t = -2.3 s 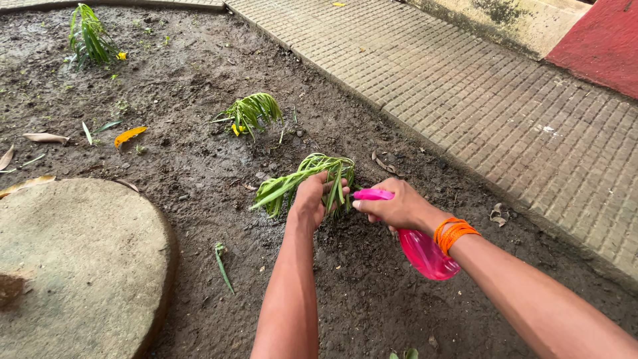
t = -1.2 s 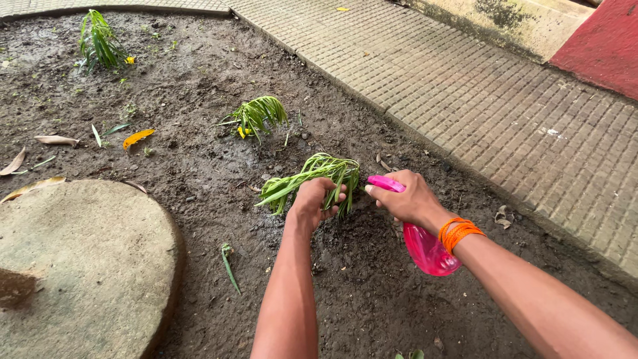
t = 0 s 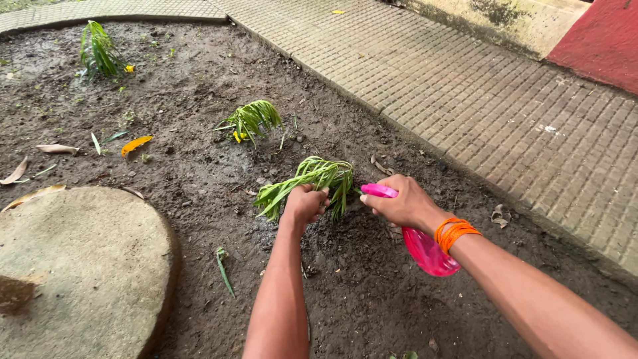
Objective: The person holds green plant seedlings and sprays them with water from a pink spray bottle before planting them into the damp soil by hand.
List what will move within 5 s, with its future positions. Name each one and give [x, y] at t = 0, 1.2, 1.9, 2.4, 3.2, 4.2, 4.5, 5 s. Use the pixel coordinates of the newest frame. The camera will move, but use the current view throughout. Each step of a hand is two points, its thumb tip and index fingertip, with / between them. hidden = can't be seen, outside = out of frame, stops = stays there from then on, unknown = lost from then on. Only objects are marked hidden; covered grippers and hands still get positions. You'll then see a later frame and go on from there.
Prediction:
pink spray bottle: [423, 243] [395, 260] [406, 240] [400, 244] [382, 173] [401, 178] [408, 181] [410, 200]
green seedling with long narrow leaves: [307, 179] [335, 156] [335, 156] [335, 156] [351, 133] [355, 163] [354, 157] [351, 164]
left hand: [326, 190]/[324, 190] [330, 240]/[325, 245] [307, 247]/[306, 254] [319, 231]/[314, 240] [333, 135]/[307, 143] [347, 173]/[342, 165] [341, 157]/[339, 153] [340, 158]/[340, 156]
right hand: [364, 199]/[374, 207] [386, 212]/[382, 212] [394, 202]/[394, 202] [387, 204]/[386, 199] [373, 129]/[372, 129] [367, 139]/[368, 143] [366, 144]/[367, 143] [362, 164]/[373, 173]

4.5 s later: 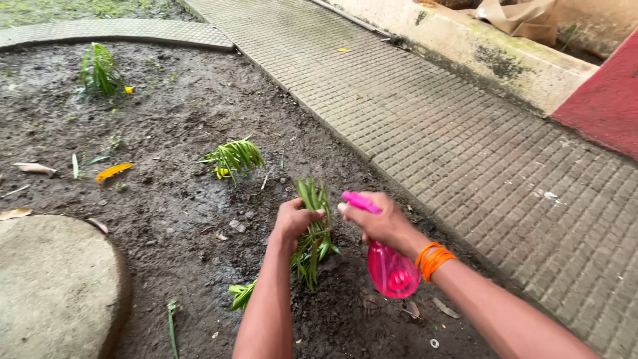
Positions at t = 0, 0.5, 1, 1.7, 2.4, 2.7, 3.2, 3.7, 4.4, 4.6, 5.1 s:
pink spray bottle: [389, 259] [389, 282] [386, 282] [369, 270] [371, 271] [374, 282] [383, 291] [385, 293] [393, 283] [403, 284] [401, 280]
green seedling with long narrow leaves: [312, 239] [313, 243] [310, 245] [309, 246] [307, 247] [306, 247] [306, 247] [302, 248] [276, 257] stops
left hand: [322, 213]/[320, 207] [320, 213]/[321, 210] [318, 215]/[321, 207] [326, 218]/[325, 200] [318, 212]/[319, 207] [314, 214]/[317, 209] [309, 218]/[312, 208] [303, 218]/[306, 211] [322, 199]/[314, 193] [352, 237]/[347, 248] [348, 251]/[312, 237]
right hand: [343, 209]/[346, 206] [336, 231]/[351, 241] [339, 228]/[345, 237] [327, 212]/[333, 225] [326, 213]/[335, 227] [327, 226]/[337, 240] [329, 239]/[339, 251] [331, 246]/[341, 257] [345, 232]/[356, 241] [360, 234]/[364, 234] [358, 231]/[363, 233]

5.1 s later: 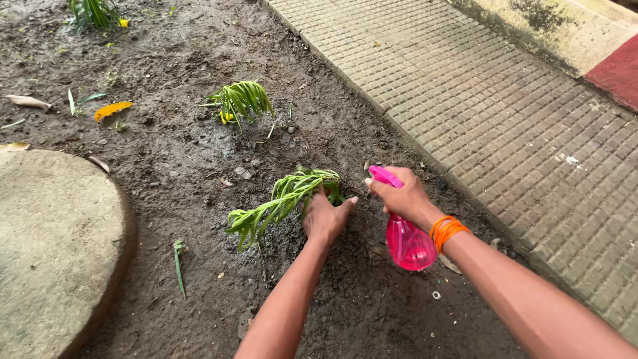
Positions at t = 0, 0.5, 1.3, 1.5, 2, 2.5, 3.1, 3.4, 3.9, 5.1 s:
pink spray bottle: [407, 232] [406, 231] [407, 236] [404, 242] [399, 252] [398, 251] [398, 252] [399, 257] [392, 263] [403, 250]
left hand: [355, 202]/[319, 188] [350, 194]/[320, 183] [332, 201]/[321, 191] [328, 196]/[318, 188] [334, 205]/[324, 187] [331, 201]/[336, 196] [321, 185]/[331, 191] [320, 186]/[329, 191] [318, 185]/[327, 189] [353, 211]/[346, 211]
right hand: [368, 182]/[373, 184] [369, 180]/[372, 184] [371, 189]/[375, 190] [365, 196]/[369, 198] [348, 211]/[359, 216] [347, 207]/[359, 214] [346, 210]/[358, 219] [345, 217]/[355, 222] [334, 229]/[347, 233] [361, 205]/[362, 206]

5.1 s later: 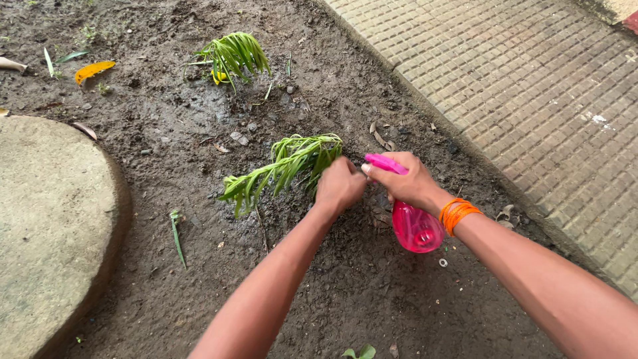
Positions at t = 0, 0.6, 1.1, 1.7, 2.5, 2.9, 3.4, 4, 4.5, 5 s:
pink spray bottle: [412, 216] [414, 202] [419, 205] [414, 210] [405, 218] [405, 219] [405, 226] [400, 229] [400, 230] [407, 225]
green seedling with long narrow leaves: [287, 166] [287, 166] [284, 162] [283, 164] [283, 165] [282, 164] [283, 163] [283, 161] [285, 162] [281, 154]
left hand: [359, 176]/[352, 175] [332, 175]/[328, 168] [333, 167]/[317, 157] [331, 158]/[322, 165] [329, 168]/[335, 154] [327, 164]/[335, 156] [322, 164]/[333, 156] [321, 178]/[328, 159] [319, 166]/[329, 161] [312, 158]/[309, 159]
right hand: [367, 170]/[368, 171] [386, 146]/[385, 153] [390, 149]/[389, 154] [378, 158]/[377, 161] [353, 172]/[367, 182] [353, 174]/[360, 183] [345, 189]/[359, 197] [340, 197]/[354, 204] [338, 196]/[348, 201] [351, 186]/[360, 193]

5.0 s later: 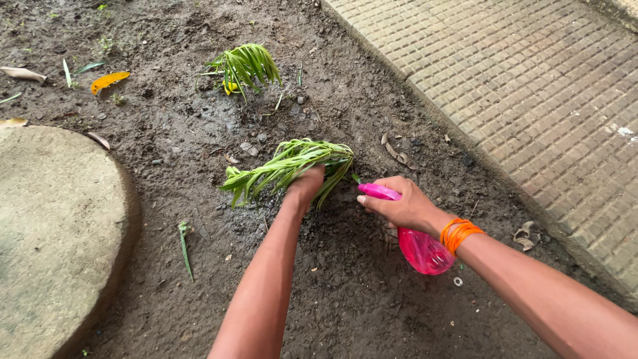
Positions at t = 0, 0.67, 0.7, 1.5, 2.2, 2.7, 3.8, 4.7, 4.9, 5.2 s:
pink spray bottle: [418, 241] [421, 239] [421, 239] [413, 239] [416, 234] [419, 237] [418, 225] [418, 228] stops
green seedling with long narrow leaves: [289, 165] [290, 172] [290, 172] [292, 171] [293, 171] [293, 172] [290, 176] [290, 176] [290, 176] [327, 178]
left hand: [320, 168]/[317, 169] [314, 181]/[314, 174] [314, 182]/[316, 174] [330, 168]/[340, 173] [334, 167]/[340, 171] [333, 169]/[338, 177] [356, 181]/[348, 175] [358, 165]/[364, 172] [363, 157]/[357, 149] [320, 169]/[316, 155]
right hand: [360, 200]/[369, 207] [366, 195]/[376, 205] [366, 195]/[376, 205] [357, 195]/[366, 204] [363, 184]/[375, 195] [368, 187]/[381, 200] [374, 173]/[376, 177] [369, 178]/[369, 181] [368, 174]/[375, 182] [364, 177]/[376, 188]

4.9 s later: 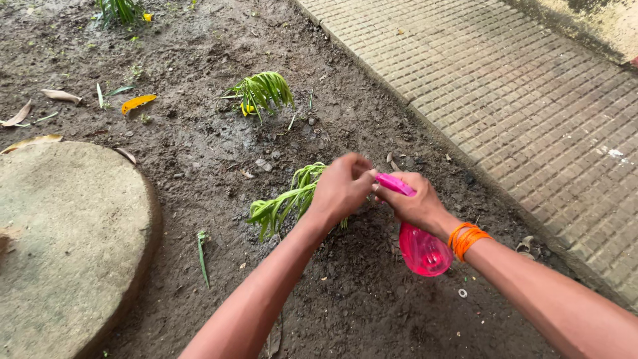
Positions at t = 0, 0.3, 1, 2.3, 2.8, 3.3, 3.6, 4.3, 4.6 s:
pink spray bottle: [421, 239] [424, 242] [403, 245] [361, 261] [350, 273] [381, 250] [418, 246] [417, 245] [403, 219]
green seedling with long narrow leaves: [299, 192] [338, 191] [307, 197] [286, 190] [281, 192] [291, 191] [310, 189] [331, 193] [334, 172]
left hand: [371, 173]/[366, 166] [331, 184]/[328, 171] [323, 186]/[321, 175] [284, 183]/[288, 186] [268, 185]/[273, 184] [267, 190]/[270, 195] [289, 171]/[280, 185] [338, 172]/[320, 174] [306, 150]/[291, 154]
right hand: [375, 188]/[382, 197] [372, 192]/[383, 202] [348, 195]/[356, 205] [294, 216]/[309, 224] [273, 237]/[292, 242] [324, 199]/[330, 203] [368, 191]/[372, 195] [377, 190]/[385, 200] [386, 177]/[387, 181]

